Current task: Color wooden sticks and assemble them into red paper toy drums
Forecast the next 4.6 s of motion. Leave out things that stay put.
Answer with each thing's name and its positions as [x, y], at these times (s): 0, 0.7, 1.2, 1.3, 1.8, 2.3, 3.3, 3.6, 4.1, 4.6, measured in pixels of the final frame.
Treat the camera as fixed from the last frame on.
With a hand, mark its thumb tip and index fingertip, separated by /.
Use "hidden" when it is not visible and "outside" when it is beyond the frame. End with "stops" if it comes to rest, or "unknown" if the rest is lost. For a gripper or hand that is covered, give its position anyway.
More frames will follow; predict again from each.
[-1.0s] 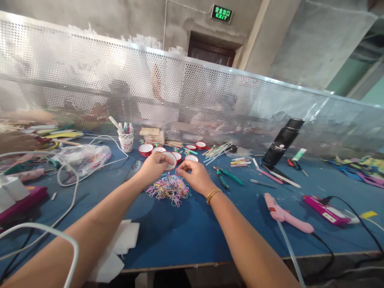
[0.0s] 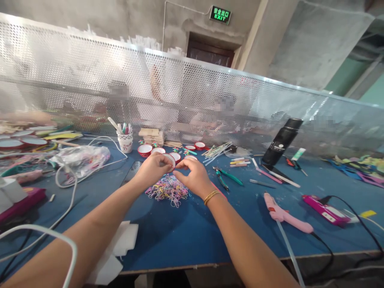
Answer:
red paper toy drum with white face: [167, 162] [167, 164] [168, 164] [170, 165] [174, 169] [174, 168] [171, 166] stops
left hand: [171, 166]/[171, 168] [170, 168]/[170, 171] [169, 164]/[170, 152] [170, 165]/[171, 152] [175, 169]/[177, 161] [176, 163]/[175, 159] [174, 161]/[173, 157] [173, 159]/[172, 154] [172, 158]/[171, 154] [173, 162]/[173, 157]
right hand: [175, 172]/[176, 170] [173, 172]/[168, 169] [172, 179]/[177, 152] [170, 182]/[176, 154] [168, 186]/[175, 158] [167, 182]/[174, 159] [165, 177]/[173, 154] [167, 175]/[172, 161] [175, 164]/[176, 166] [180, 160]/[181, 164]

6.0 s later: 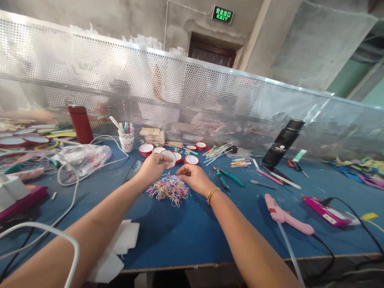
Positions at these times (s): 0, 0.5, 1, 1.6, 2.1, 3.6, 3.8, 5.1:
red paper toy drum with white face: [167, 159] [169, 161] [170, 163] [169, 162] [170, 165] [166, 162] [167, 162] [177, 172]
small pale rubber band: [176, 173] [175, 169] [176, 168] [178, 171] [173, 185] [172, 170] [170, 171] [179, 172]
left hand: [170, 164]/[174, 162] [175, 169]/[175, 169] [174, 167]/[171, 171] [172, 165]/[168, 169] [172, 166]/[166, 172] [168, 168]/[166, 172] [168, 169]/[166, 173] [176, 170]/[175, 164]
right hand: [179, 177]/[177, 175] [178, 171]/[179, 169] [178, 171]/[179, 169] [180, 173]/[180, 174] [176, 186]/[175, 186] [178, 172]/[178, 178] [175, 176]/[172, 179] [170, 188]/[177, 161]

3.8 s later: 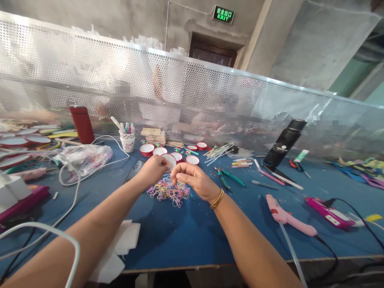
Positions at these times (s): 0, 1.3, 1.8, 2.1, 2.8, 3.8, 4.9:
red paper toy drum with white face: [168, 162] [178, 172] [178, 172] [179, 171] [179, 168] [175, 167] [174, 163]
small pale rubber band: [171, 171] [180, 172] [181, 172] [181, 171] [181, 168] [178, 167] hidden
left hand: [169, 169]/[167, 173] [177, 170]/[176, 164] [177, 169]/[176, 163] [178, 168]/[176, 163] [178, 165]/[176, 158] [176, 162]/[176, 160] [171, 163]/[171, 160]
right hand: [175, 176]/[173, 179] [170, 188]/[177, 161] [171, 189]/[177, 161] [171, 189]/[178, 160] [172, 179]/[178, 160] [182, 162]/[180, 165] [184, 182]/[183, 183]

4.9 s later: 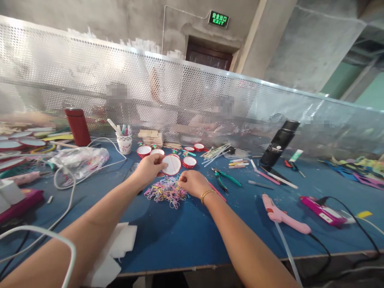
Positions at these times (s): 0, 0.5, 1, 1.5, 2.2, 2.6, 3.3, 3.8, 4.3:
red paper toy drum with white face: [171, 165] [171, 165] [167, 158] [166, 159] [171, 160] [173, 161] [170, 161] [175, 164] [177, 166]
small pink rubber band: hidden hidden hidden [168, 177] [171, 174] [175, 170] [175, 167] [178, 170] [177, 170]
left hand: [169, 165]/[169, 162] [168, 164]/[168, 158] [165, 157]/[163, 152] [164, 159]/[158, 156] [170, 163]/[169, 162] [173, 170]/[174, 167] [168, 168]/[171, 167] [176, 173]/[177, 173] [175, 174]/[177, 176]
right hand: [181, 184]/[181, 185] [179, 178]/[179, 181] [160, 184]/[159, 184] [169, 178]/[167, 178] [172, 173]/[172, 180] [175, 170]/[172, 178] [180, 165]/[176, 173] [179, 167]/[176, 178] [178, 168]/[178, 181]

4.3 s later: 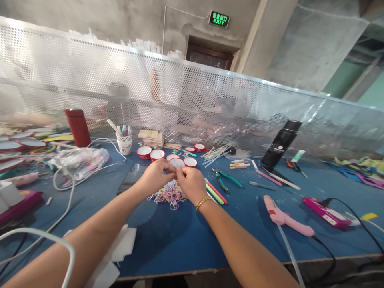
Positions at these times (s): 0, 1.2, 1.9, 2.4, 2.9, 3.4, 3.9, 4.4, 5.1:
red paper toy drum with white face: [176, 166] [169, 164] [170, 163] [174, 168] [174, 174] [175, 176] [175, 175] [177, 166] [176, 164]
small pink rubber band: [176, 171] [170, 169] [171, 165] [174, 170] [177, 174] [177, 175] [177, 175] [178, 166] [178, 164]
left hand: [175, 175]/[177, 177] [166, 169]/[165, 172] [165, 167]/[165, 160] [171, 167]/[169, 160] [174, 171]/[174, 165] [176, 173]/[173, 166] [177, 172]/[177, 165] [173, 163]/[170, 155] [174, 162]/[169, 155]
right hand: [178, 169]/[178, 182] [174, 168]/[173, 175] [177, 166]/[184, 148] [168, 187]/[179, 158] [166, 187]/[177, 163] [166, 188]/[176, 166] [167, 190]/[177, 164] [167, 185]/[180, 158] [167, 181]/[179, 158]

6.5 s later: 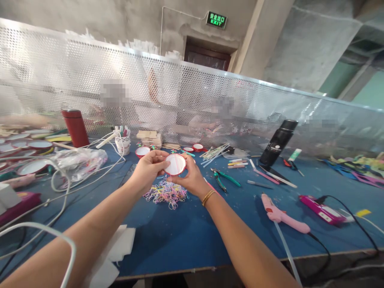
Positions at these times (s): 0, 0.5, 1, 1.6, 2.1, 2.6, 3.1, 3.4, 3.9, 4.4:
red paper toy drum with white face: [175, 164] [178, 169] [178, 177] [175, 170] [172, 166] [171, 165] [169, 168] stops
small pink rubber band: [176, 164] [180, 169] [180, 170] [178, 167] [174, 166] [173, 165] [171, 168] [170, 168] [170, 168] hidden
left hand: [172, 162]/[168, 157] [176, 165]/[172, 158] [178, 173]/[175, 167] [174, 167]/[171, 161] [170, 161]/[168, 157] [169, 156]/[168, 156] [167, 156]/[165, 159] [165, 158]/[165, 160] [171, 157]/[170, 158] [175, 170]/[173, 162]
right hand: [166, 180]/[178, 157] [172, 169]/[173, 158] [193, 153]/[181, 156] [186, 156]/[183, 161] [168, 180]/[174, 156] [168, 180]/[173, 155] [165, 182]/[170, 156] stops

